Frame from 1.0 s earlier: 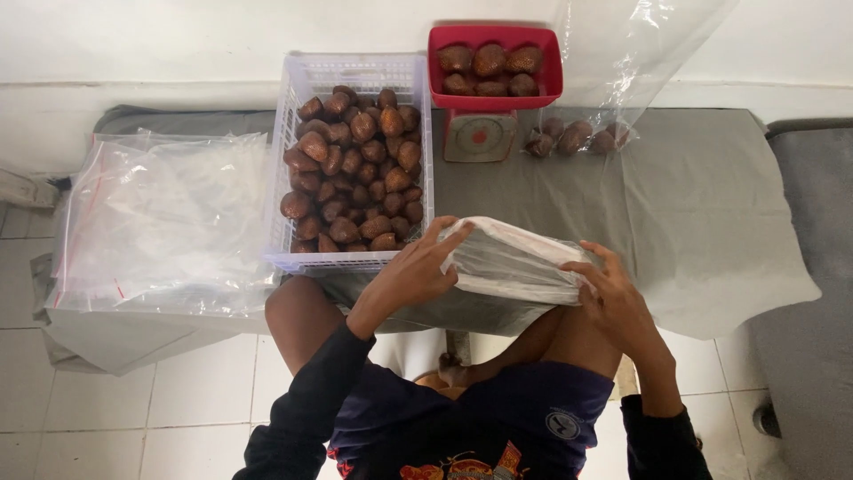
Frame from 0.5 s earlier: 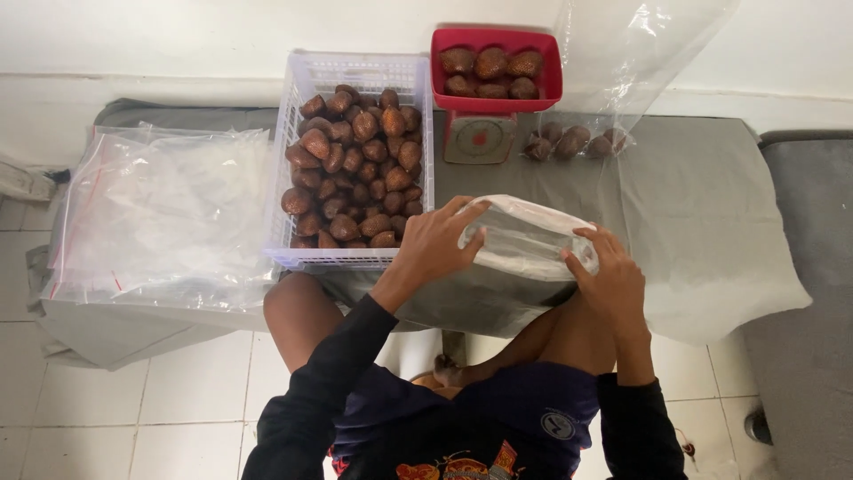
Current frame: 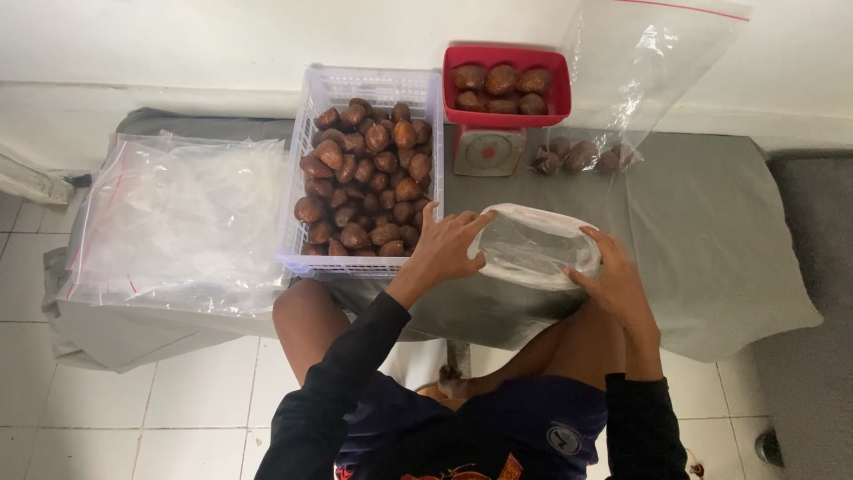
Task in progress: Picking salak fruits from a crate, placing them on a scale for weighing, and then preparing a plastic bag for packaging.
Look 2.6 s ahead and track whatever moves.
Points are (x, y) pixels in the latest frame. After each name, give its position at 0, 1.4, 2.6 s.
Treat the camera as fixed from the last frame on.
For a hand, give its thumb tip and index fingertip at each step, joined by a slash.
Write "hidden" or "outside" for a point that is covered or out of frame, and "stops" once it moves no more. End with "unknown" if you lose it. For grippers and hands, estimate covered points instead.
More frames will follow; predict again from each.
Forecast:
clear plastic bag with rolled rim: (533, 249) (518, 242) (516, 245)
left hand: (479, 257)/(493, 217) (460, 233)/(476, 219) (466, 250)/(475, 222)
right hand: (568, 270)/(581, 225) (551, 254)/(558, 223) (562, 201)/(564, 183)

